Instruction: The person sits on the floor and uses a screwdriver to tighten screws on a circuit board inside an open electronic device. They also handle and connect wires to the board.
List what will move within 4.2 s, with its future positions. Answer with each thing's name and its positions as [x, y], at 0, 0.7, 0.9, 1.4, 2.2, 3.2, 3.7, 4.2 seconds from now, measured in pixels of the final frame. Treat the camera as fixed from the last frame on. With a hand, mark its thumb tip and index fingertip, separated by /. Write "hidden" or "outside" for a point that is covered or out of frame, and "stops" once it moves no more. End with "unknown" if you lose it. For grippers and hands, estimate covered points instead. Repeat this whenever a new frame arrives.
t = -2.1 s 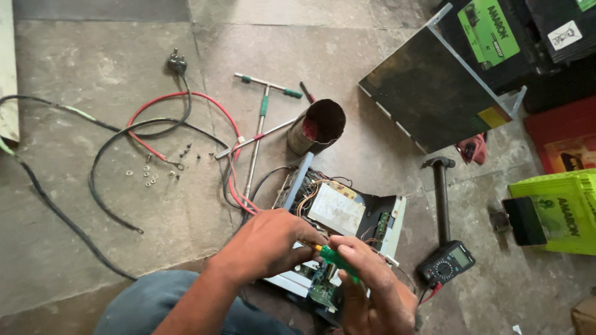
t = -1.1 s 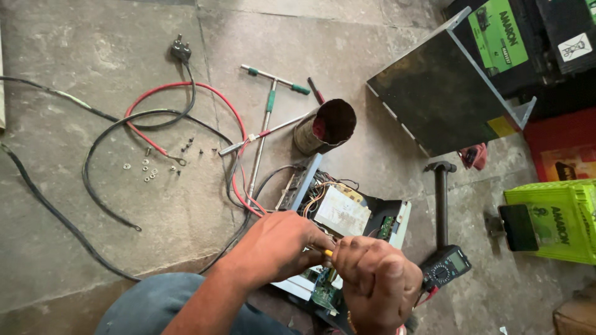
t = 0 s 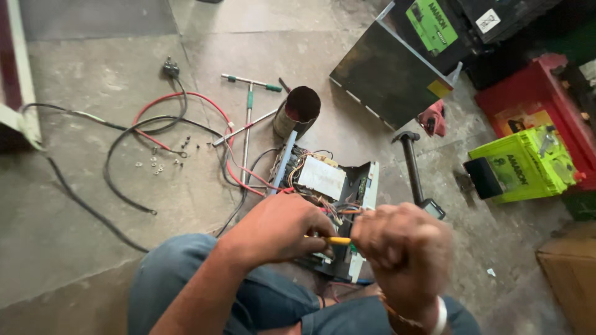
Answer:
green-handled screwdriver with yellow shaft: [346, 241] [301, 259] [298, 257] [295, 256] [295, 254] [300, 233] [298, 231] [288, 242]
left hand: [321, 251]/[326, 242] [289, 255]/[295, 244] [288, 255]/[294, 243] [287, 256]/[292, 244] [285, 253]/[291, 241] [280, 240]/[286, 233] [277, 240]/[285, 235] [267, 244]/[269, 241]
right hand: [428, 224]/[396, 256] [336, 258]/[322, 275] [333, 256]/[319, 273] [333, 258]/[317, 273] [324, 259]/[309, 261] [304, 249]/[300, 220] [298, 246]/[295, 210] [291, 259]/[276, 239]

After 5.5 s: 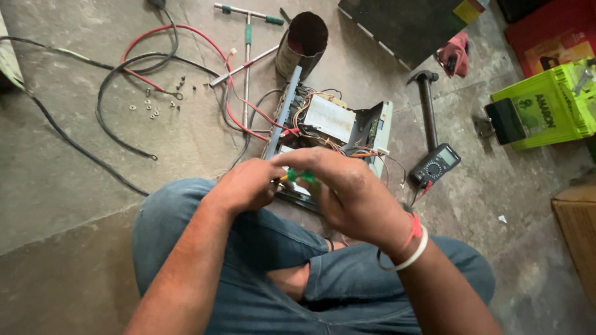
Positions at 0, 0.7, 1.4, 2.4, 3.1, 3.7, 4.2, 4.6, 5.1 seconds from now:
green-handled screwdriver with yellow shaft: [291, 176] [296, 170] [400, 249] [395, 245] [397, 236] [393, 223] [392, 222] [417, 234] [418, 229]
left hand: [270, 187]/[286, 182] [271, 186]/[286, 184] [359, 241]/[362, 235] [363, 230]/[366, 223] [364, 227]/[363, 224] [358, 222]/[360, 216] [350, 220]/[352, 215] [335, 214]/[342, 204] [319, 208]/[332, 201]
right hand: [299, 182]/[280, 155] [298, 173]/[293, 145] [423, 266]/[443, 244] [413, 264]/[432, 252] [406, 249]/[432, 235] [413, 242]/[419, 228] [407, 227]/[428, 213] [424, 232]/[434, 219] [417, 223]/[429, 207]

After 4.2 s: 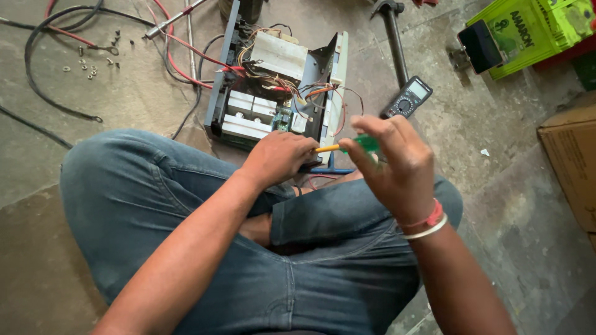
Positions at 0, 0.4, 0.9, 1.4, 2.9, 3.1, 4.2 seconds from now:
green-handled screwdriver with yellow shaft: [343, 145] [353, 141] [354, 136] [347, 137] [336, 143] [337, 147] [357, 151]
left hand: [309, 156]/[312, 151] [296, 153]/[301, 143] [279, 150]/[293, 142] [291, 155]/[291, 142] [283, 148]/[289, 143] [291, 140]/[293, 135] [214, 61]/[225, 48]
right hand: [345, 137]/[361, 115] [361, 138]/[368, 121] [354, 131]/[361, 108] [352, 149]/[355, 121] [345, 157]/[345, 124] [350, 163]/[347, 141] [382, 145]/[396, 131]

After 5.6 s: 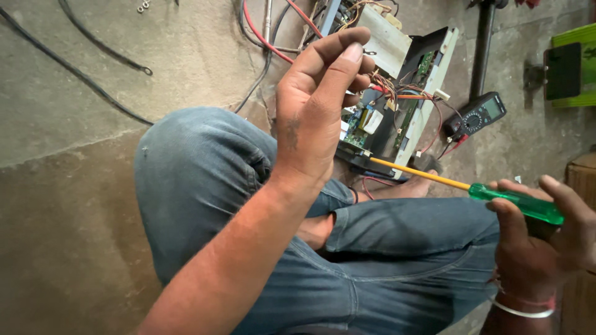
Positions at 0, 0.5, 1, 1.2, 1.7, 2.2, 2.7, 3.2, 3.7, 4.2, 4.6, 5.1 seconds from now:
green-handled screwdriver with yellow shaft: [468, 188] [468, 187] [475, 184] [477, 183] [476, 184] [481, 183] [489, 183] [524, 194] [537, 208] [536, 204] [522, 198] [538, 205]
left hand: [351, 52]/[363, 35] [351, 54]/[362, 34] [354, 53]/[366, 36] [355, 55]/[365, 39] [356, 59]/[363, 45] [357, 62]/[363, 48] [354, 65]/[358, 55] [362, 75]/[362, 65] [363, 82]/[363, 73] [377, 99]/[378, 93] [381, 99]/[382, 94] [385, 101]/[385, 95]
right hand: [497, 198]/[542, 188] [505, 205]/[525, 192] [508, 203]/[528, 187] [521, 198]/[548, 179] [507, 201]/[540, 176] [506, 204]/[536, 181] [503, 199]/[540, 170] [526, 204]/[552, 176] [529, 227]/[552, 196] [524, 207]/[570, 169] [513, 209]/[546, 182] [535, 198]/[589, 184]

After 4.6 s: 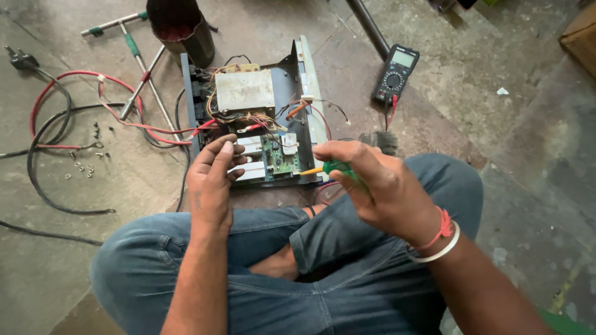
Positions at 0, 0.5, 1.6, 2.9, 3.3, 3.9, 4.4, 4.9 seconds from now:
green-handled screwdriver with yellow shaft: [326, 168] [338, 166] [285, 85] hidden [300, 90] [310, 93] [305, 93] [300, 94]
left hand: [227, 147]/[233, 138] [226, 148]/[232, 140] [289, 107]/[298, 88] [290, 110]/[296, 98] [285, 111]/[290, 102] [289, 116]/[289, 107] [296, 116]/[297, 108] [290, 122]/[292, 98]
right hand: [335, 176]/[325, 150] [338, 160]/[355, 130] [287, 45]/[285, 3] [279, 56]/[279, 14] [297, 66]/[282, 22] [287, 44]/outside [293, 57]/[274, 12] [289, 43]/[277, 4]

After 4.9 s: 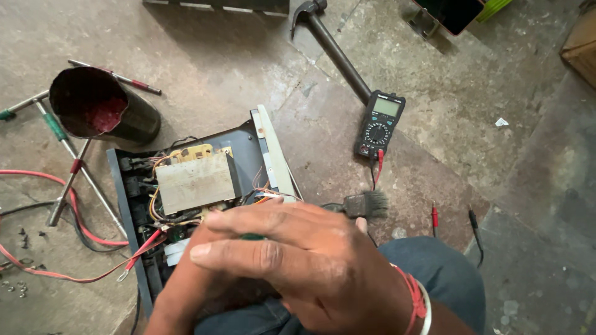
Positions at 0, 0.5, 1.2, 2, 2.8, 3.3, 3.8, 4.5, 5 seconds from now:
green-handled screwdriver with yellow shaft: [273, 253] [265, 254] [263, 244] [256, 244] [277, 226] [279, 236] outside outside outside
left hand: [269, 250]/[269, 215] [271, 254]/[271, 226] [265, 243]/[266, 221] [265, 250]/[259, 211] [290, 240]/[288, 215] [295, 251]/[298, 225] outside outside [146, 313]/[121, 289]
right hand: [239, 267]/[208, 236] [245, 270]/[234, 227] [249, 272]/[211, 250] [268, 300]/[222, 280] [274, 255]/[248, 252] [274, 269]/[252, 265] [382, 203]/[339, 152] [280, 219]/[287, 208] [283, 240]/[311, 215]

